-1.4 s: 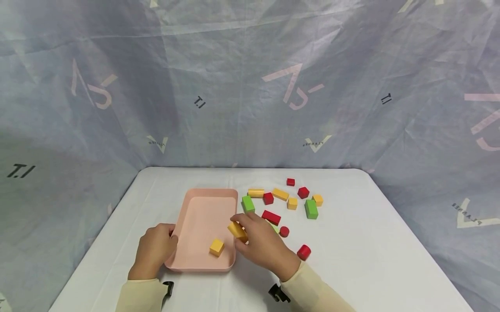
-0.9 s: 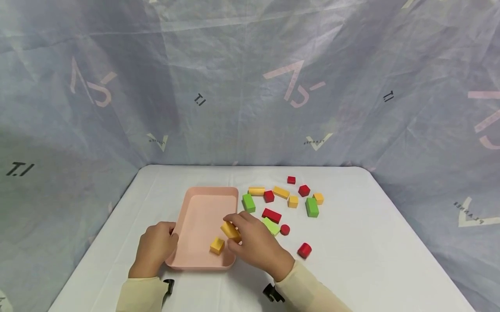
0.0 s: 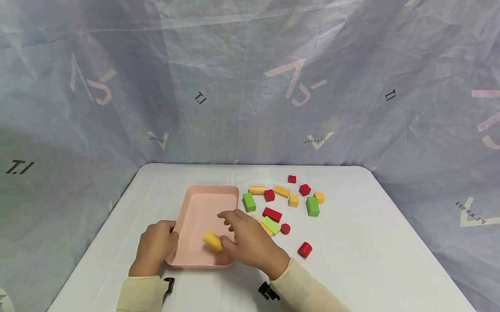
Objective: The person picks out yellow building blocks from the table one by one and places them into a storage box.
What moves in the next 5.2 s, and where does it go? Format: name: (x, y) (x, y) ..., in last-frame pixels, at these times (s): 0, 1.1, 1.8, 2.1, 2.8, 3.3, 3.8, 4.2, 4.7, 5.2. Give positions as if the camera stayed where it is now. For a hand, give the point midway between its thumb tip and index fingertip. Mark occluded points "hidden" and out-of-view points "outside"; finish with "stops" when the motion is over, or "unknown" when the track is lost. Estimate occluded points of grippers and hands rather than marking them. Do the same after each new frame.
yellow cylinder block: (213, 242) (205, 259) stops
right hand: (220, 228) (229, 229) (240, 225) (242, 224) (245, 227) (247, 228) (250, 229) stops

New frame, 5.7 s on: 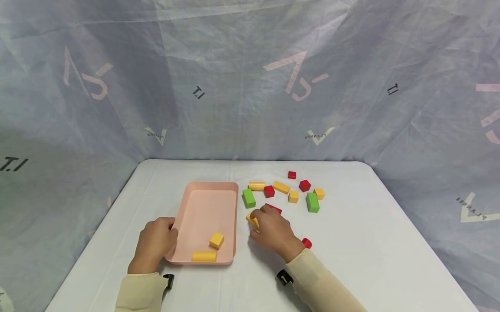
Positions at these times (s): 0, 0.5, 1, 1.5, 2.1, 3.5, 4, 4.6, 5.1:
long flat yellow block: (256, 224) (255, 225) (254, 227) (254, 228) (254, 226) (244, 218) (238, 216) (226, 213) (217, 212)
right hand: (252, 226) (250, 228) (251, 230) (253, 232) (251, 227) (240, 220) (234, 217) (222, 216) (216, 215)

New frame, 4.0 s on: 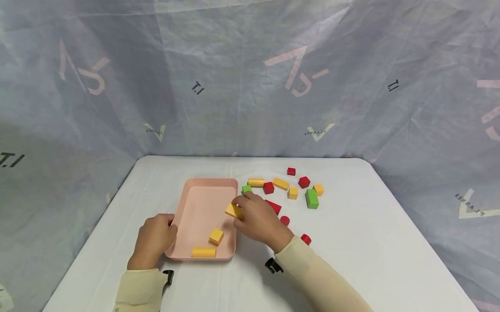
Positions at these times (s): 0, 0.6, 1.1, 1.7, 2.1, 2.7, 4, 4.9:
long flat yellow block: (237, 212) (226, 210) (217, 209) (213, 212) (212, 216) (210, 217) (211, 219) (216, 220)
right hand: (234, 213) (221, 213) (215, 212) (211, 215) (209, 219) (209, 220) (209, 218) (217, 223)

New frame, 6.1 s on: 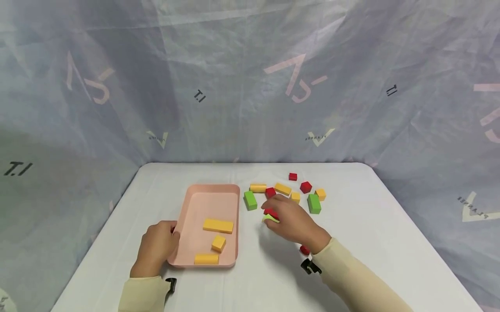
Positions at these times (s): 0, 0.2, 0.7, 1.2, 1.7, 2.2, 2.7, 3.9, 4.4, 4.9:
right hand: (264, 217) (269, 215) (280, 210) (289, 208) (292, 205) (293, 202) stops

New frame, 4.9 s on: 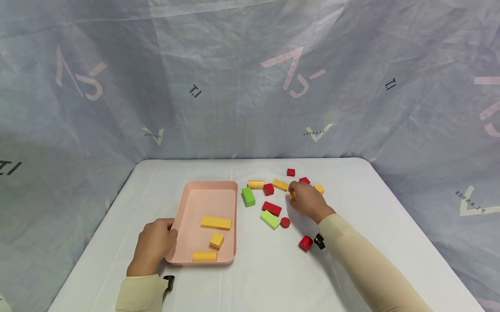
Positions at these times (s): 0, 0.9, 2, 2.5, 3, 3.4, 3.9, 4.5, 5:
yellow cube block: (293, 195) (291, 197) (274, 196) (263, 197) (248, 199) (241, 204) (232, 209) (226, 216) (225, 218)
right hand: (290, 198) (286, 201) (270, 202) (258, 201) (245, 204) (238, 208) (230, 213) (225, 220) (223, 222)

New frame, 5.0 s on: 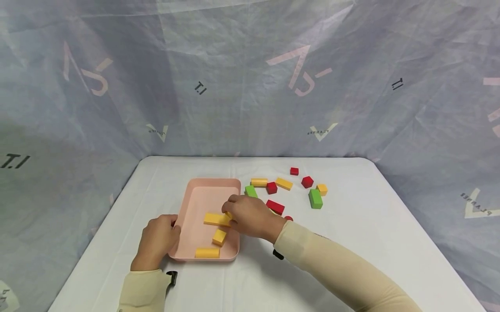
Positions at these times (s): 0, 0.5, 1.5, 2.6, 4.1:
yellow cube block: (229, 216) (226, 219) (232, 232) stops
right hand: (226, 220) (223, 224) (228, 221) (244, 210) (283, 196)

